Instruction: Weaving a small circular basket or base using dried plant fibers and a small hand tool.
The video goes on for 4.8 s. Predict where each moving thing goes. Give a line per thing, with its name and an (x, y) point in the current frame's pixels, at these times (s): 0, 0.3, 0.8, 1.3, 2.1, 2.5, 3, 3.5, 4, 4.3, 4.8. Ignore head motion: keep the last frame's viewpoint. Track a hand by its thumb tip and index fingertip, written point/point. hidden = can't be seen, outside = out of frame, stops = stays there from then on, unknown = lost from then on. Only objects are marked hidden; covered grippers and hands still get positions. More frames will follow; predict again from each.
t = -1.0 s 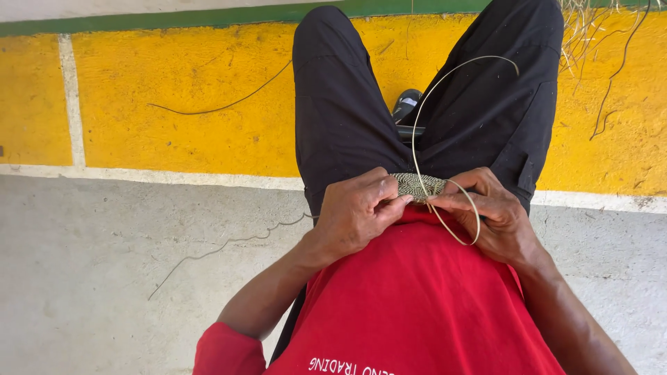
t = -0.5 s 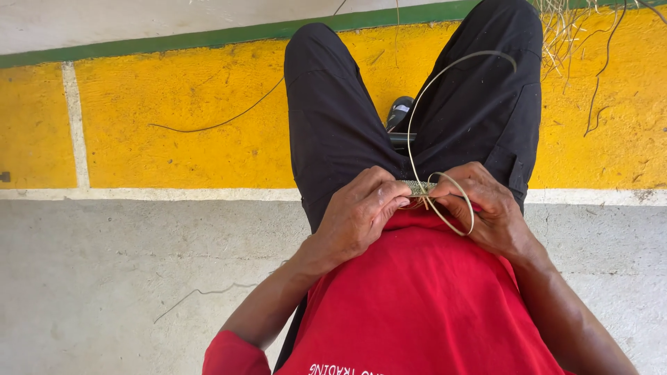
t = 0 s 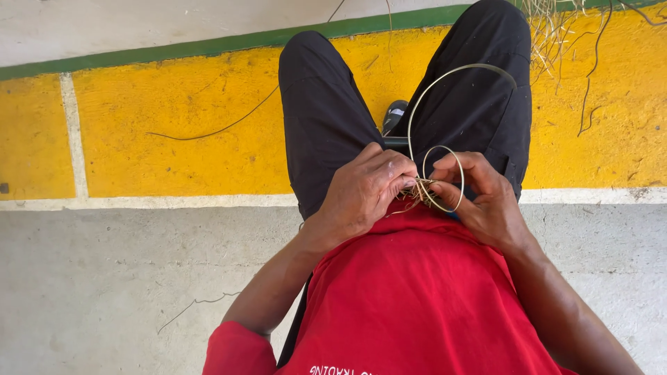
small round woven basket base: (419, 187) (428, 175) (432, 177) (430, 175) (433, 180) (428, 176) (425, 174) (428, 161) (427, 163) (423, 167) (423, 175)
long pale fiber strand: (415, 109) (417, 107) (433, 104) (446, 132) (470, 97) (490, 96) (436, 81) (438, 50) (459, 10) (476, 5) (642, 83)
left hand: (414, 181)/(414, 172) (420, 165)/(420, 157) (425, 162)/(428, 154) (425, 162)/(441, 152) (425, 164)/(444, 158) (428, 148)/(430, 145) (433, 154)/(432, 147) (430, 123)/(422, 139) (434, 149)/(438, 131) (433, 152)/(438, 132) (421, 164)/(433, 143)
right hand: (433, 190)/(435, 172) (441, 157)/(443, 139) (461, 126)/(455, 128) (448, 130)/(439, 123) (493, 57)/(505, 79) outside/(587, 4) (453, 160)/(448, 147) (498, 183)/(483, 176) (450, 140)/(454, 136) (442, 144)/(446, 142) (434, 167)/(437, 160)

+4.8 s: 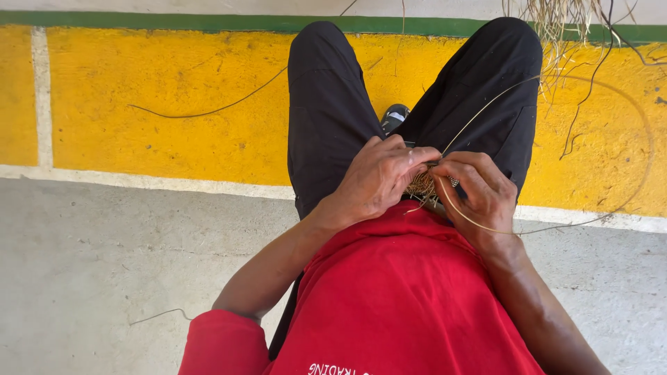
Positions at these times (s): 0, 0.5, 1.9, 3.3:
small round woven basket base: (425, 182) (432, 203) (437, 184) (435, 190)
long pale fiber strand: (641, 117) (445, 288) (460, 141) (441, 130)
left hand: (423, 172)/(437, 153) (412, 202)/(435, 185) (430, 169)/(434, 161) (434, 174)/(447, 170)
right hand: (437, 176)/(441, 169) (450, 192)/(443, 180) (469, 139)/(470, 161) (450, 68)/(463, 94)

